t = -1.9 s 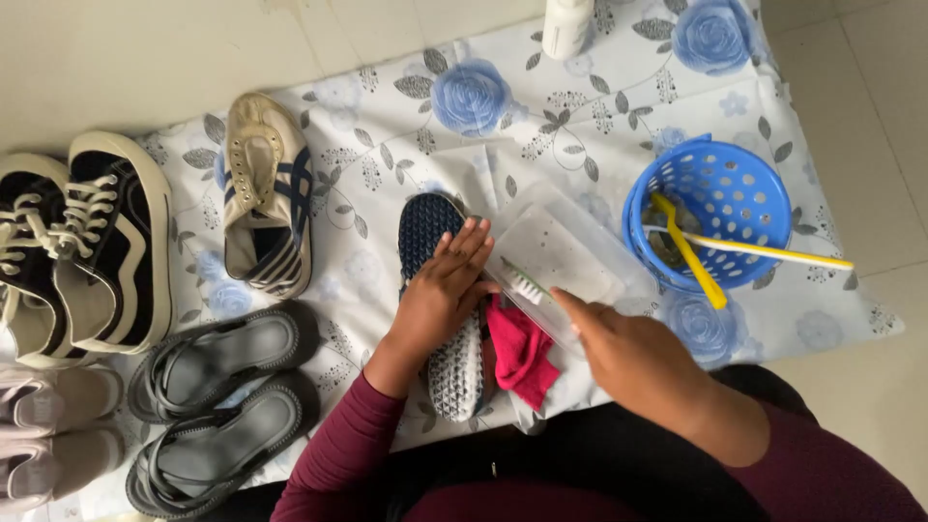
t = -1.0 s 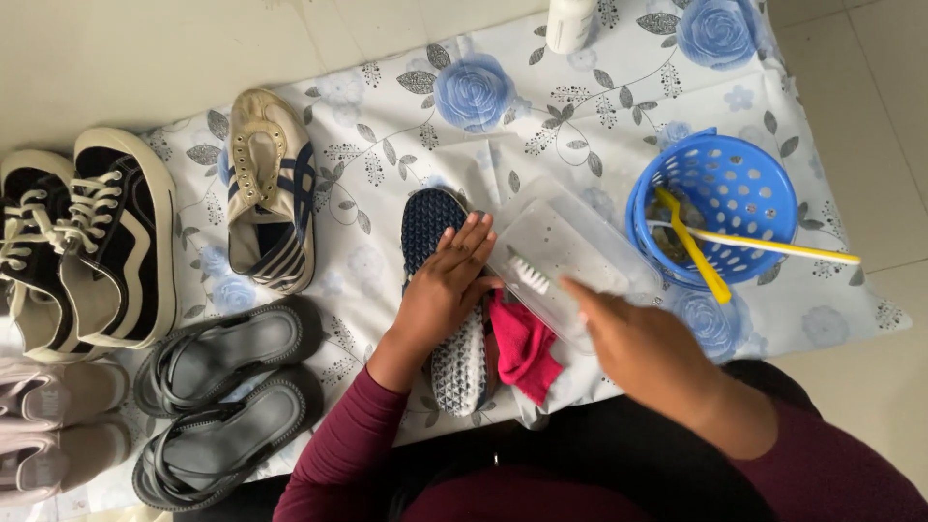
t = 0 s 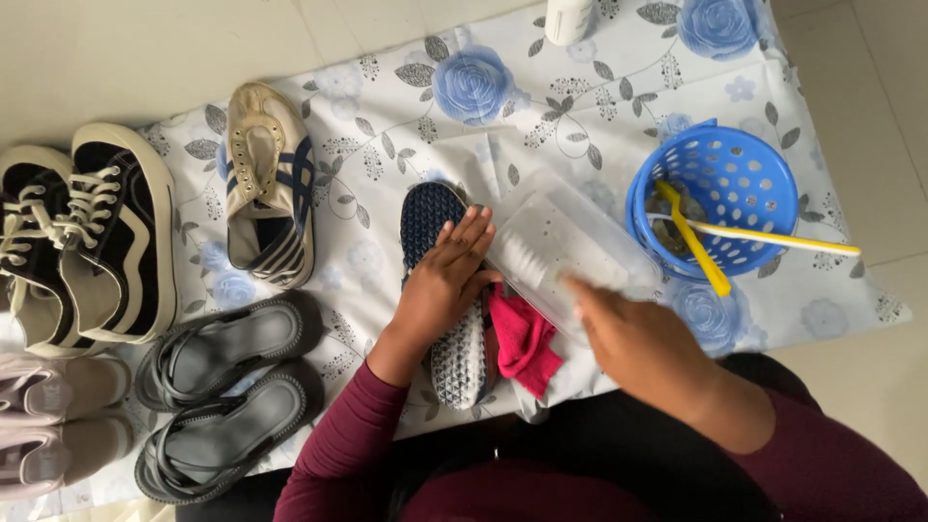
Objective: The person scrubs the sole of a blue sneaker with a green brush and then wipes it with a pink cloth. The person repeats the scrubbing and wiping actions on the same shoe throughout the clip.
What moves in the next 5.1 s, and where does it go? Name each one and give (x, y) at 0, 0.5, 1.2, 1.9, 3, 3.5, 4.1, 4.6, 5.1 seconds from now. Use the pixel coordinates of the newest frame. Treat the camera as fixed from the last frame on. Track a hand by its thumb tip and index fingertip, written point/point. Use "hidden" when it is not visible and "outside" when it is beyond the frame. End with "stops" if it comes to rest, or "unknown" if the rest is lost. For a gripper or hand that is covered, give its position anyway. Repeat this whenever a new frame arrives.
green scrub brush: (563, 286) (562, 287) (568, 265) (571, 251) (466, 306) (479, 320) (467, 337) (472, 307) (463, 311)
left hand: (506, 276)/(496, 225) (506, 277)/(497, 227) (498, 272)/(494, 223) (491, 270)/(483, 221) (436, 243)/(435, 210) (443, 247)/(444, 215) (446, 250)/(445, 218) stops
right hand: (588, 317)/(560, 278) (592, 310)/(557, 270) (598, 291)/(569, 257) (599, 281)/(578, 253) (508, 326)/(459, 297) (491, 334)/(468, 308) (484, 354)/(449, 335) (487, 320)/(445, 297) (480, 325)/(436, 304)

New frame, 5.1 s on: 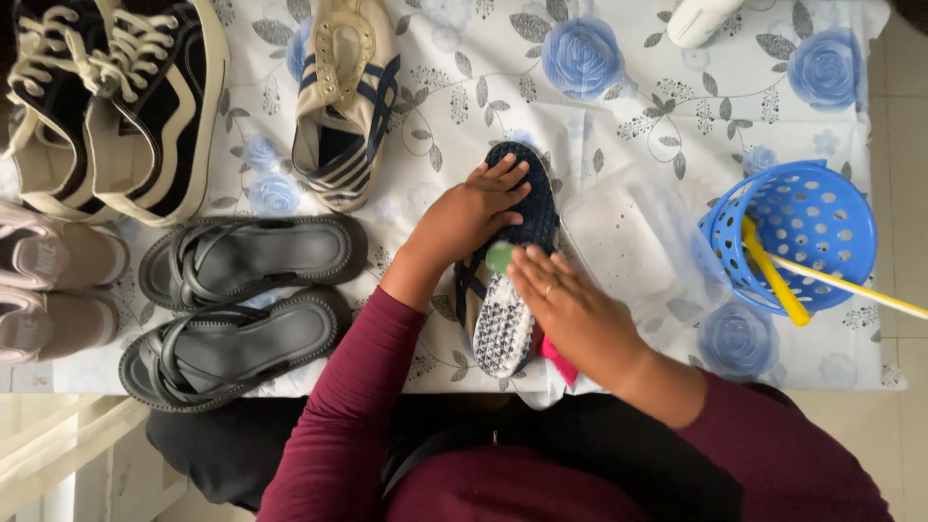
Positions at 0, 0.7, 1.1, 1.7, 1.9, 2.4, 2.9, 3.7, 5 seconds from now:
green scrub brush: (535, 283) (540, 314) (547, 308) (536, 329) (541, 292) (534, 307) (529, 331) (533, 314) (544, 333)
right hand: (547, 301)/(510, 269) (555, 337)/(521, 304) (561, 339)/(527, 305) (571, 350)/(506, 317) (554, 320)/(519, 281) (546, 329)/(509, 300) (540, 350)/(505, 328) (542, 335)/(509, 310) (554, 353)/(522, 331)

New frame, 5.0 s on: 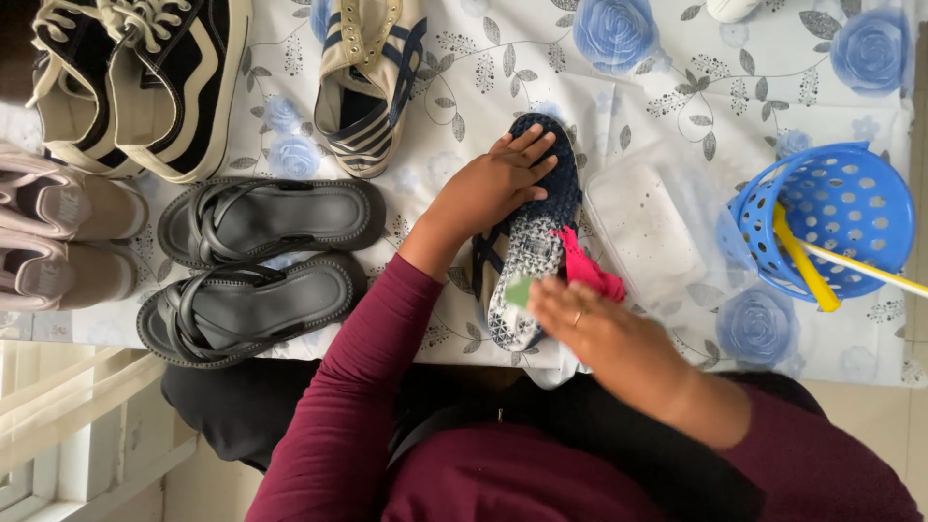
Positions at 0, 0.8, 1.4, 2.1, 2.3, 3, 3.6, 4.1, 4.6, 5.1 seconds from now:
green scrub brush: (564, 306) (572, 307) (578, 330) (600, 323) (588, 344) (582, 314) (562, 312) (542, 342) (557, 311) (562, 312)
right hand: (573, 326)/(541, 303) (568, 330)/(537, 308) (589, 356)/(530, 332) (615, 337)/(555, 314) (592, 362)/(542, 341) (586, 336)/(535, 315) (553, 331)/(525, 313) (530, 362)/(503, 343) (546, 325)/(517, 308) (548, 327)/(526, 311)

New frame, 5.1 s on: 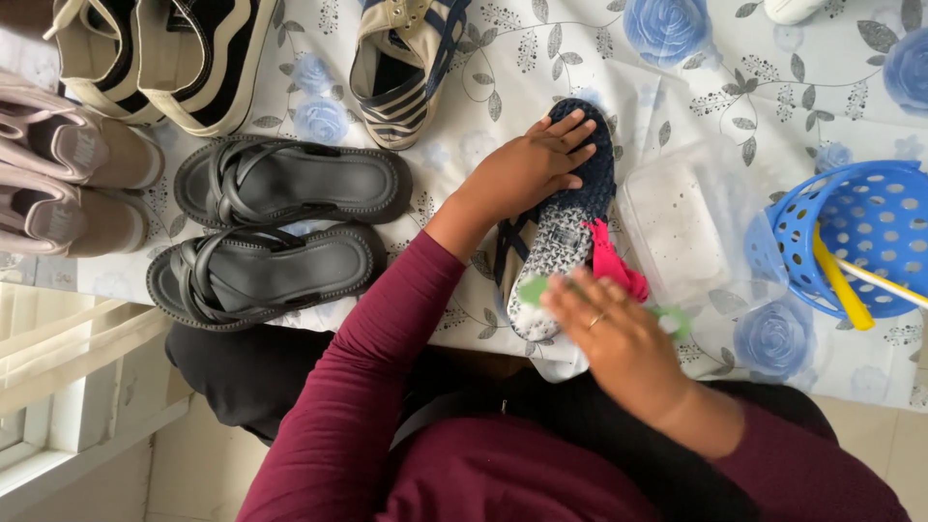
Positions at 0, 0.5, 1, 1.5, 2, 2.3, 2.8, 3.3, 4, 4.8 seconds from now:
green scrub brush: (589, 306) (591, 304) (587, 307) (593, 291) (588, 314) (584, 312) (586, 282) (587, 270) (592, 250) (577, 296)
right hand: (573, 319)/(552, 301) (575, 316)/(552, 293) (616, 309)/(563, 295) (597, 310)/(573, 279) (590, 329)/(563, 302) (609, 343)/(553, 306) (586, 306)/(557, 277) (588, 292)/(558, 262) (597, 271)/(566, 236) (598, 316)/(544, 289)

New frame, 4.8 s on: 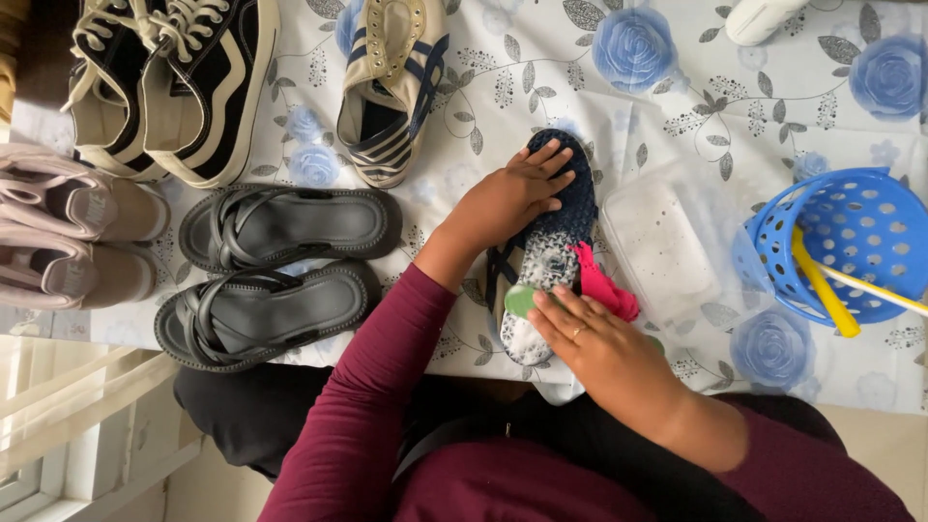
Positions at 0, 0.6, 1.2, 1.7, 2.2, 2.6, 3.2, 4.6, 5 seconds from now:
green scrub brush: (566, 319) (582, 318) (583, 322) (601, 288) (588, 333) (578, 336) (567, 333) (577, 292) (573, 296)
right hand: (588, 338)/(531, 314) (588, 338)/(558, 307) (624, 350)/(559, 313) (591, 309)/(579, 264) (593, 361)/(563, 319) (605, 364)/(549, 326) (572, 349)/(540, 323) (585, 311)/(553, 285) (589, 316)/(552, 289)

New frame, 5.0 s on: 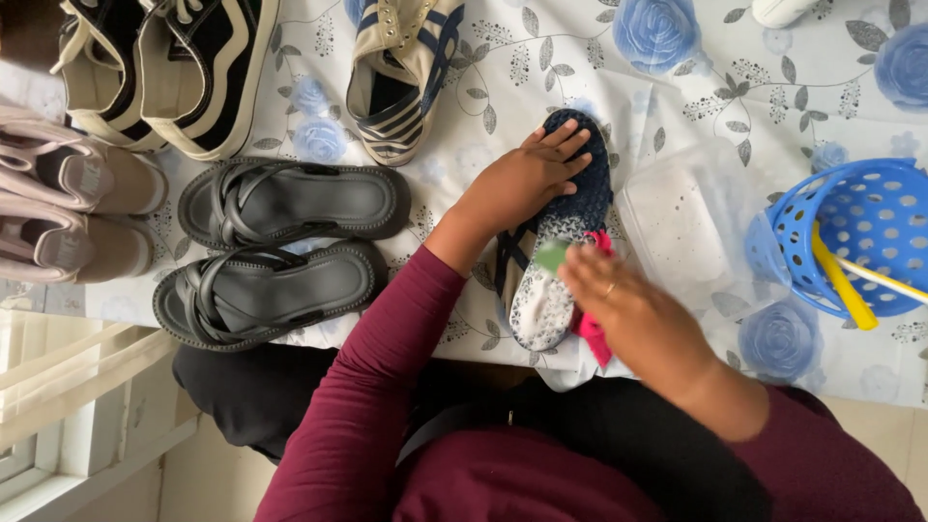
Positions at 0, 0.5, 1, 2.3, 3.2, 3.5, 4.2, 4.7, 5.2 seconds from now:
green scrub brush: (587, 281) (588, 294) (590, 269) (603, 297) (604, 285) (595, 285) (604, 291) (605, 318) (601, 354)
right hand: (603, 302)/(567, 274) (607, 311)/(569, 285) (599, 290)/(565, 255) (643, 325)/(578, 285) (615, 302)/(583, 270) (607, 304)/(574, 271) (621, 312)/(591, 283) (659, 339)/(585, 306) (620, 376)/(574, 344)

